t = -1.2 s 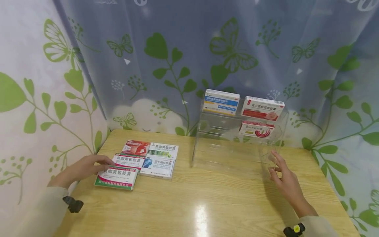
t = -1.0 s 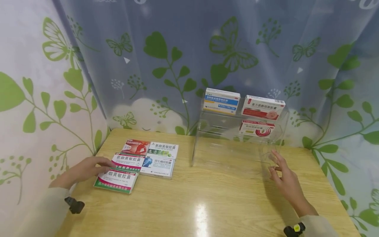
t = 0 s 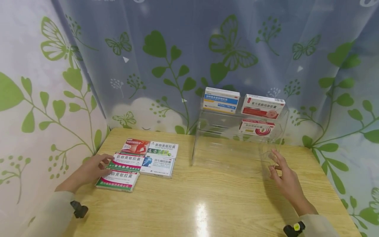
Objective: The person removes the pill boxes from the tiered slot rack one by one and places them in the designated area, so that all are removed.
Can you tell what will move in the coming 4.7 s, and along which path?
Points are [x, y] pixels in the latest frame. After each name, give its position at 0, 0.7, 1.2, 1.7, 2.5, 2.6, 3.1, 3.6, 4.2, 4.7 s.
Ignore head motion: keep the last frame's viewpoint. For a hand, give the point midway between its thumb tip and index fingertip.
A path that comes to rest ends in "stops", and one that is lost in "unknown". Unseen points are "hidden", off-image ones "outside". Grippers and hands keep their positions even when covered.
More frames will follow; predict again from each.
white medicine box with red swirl: [256, 128] [256, 128] [256, 128] [256, 128] [256, 128] [256, 128] [255, 128] [244, 121] [187, 140] [157, 170]
left hand: [117, 163] [132, 145] [172, 123] [218, 118] [248, 124] [249, 125] [243, 124] [231, 115] [179, 133] [151, 160]

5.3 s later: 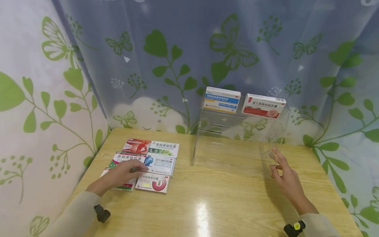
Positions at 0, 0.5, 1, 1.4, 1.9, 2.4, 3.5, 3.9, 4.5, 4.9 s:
blue, white and orange medicine box: [222, 100] [222, 100] [222, 100] [222, 100] [222, 100] [222, 100] [222, 100] [222, 101] [226, 86] [209, 85]
left hand: [148, 169] [139, 172] [136, 169] [133, 169] [134, 166] [153, 137] [205, 93] [212, 94] [211, 83] [193, 80]

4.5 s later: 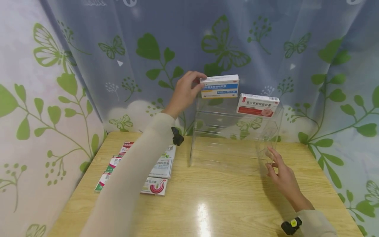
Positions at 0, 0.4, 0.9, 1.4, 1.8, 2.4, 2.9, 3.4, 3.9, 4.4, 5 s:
blue, white and orange medicine box: [220, 87] [203, 86] [164, 115] [128, 156] [113, 189] [107, 205] [107, 205] [111, 208] stops
left hand: [205, 84] [187, 81] [150, 108] [120, 144] [108, 173] [104, 187] [104, 188] [105, 183] [122, 161] [160, 120] [208, 103]

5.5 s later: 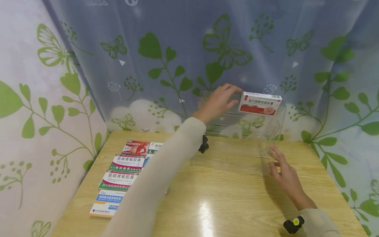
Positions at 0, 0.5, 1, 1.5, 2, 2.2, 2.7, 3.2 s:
white medicine box with red band and round picture: [260, 104] [260, 104] [257, 103] [246, 99] [204, 119] [185, 135] [154, 176] [150, 201]
left hand: [238, 99] [249, 104] [244, 102] [232, 94] [191, 114] [172, 129] [145, 165] [145, 185]

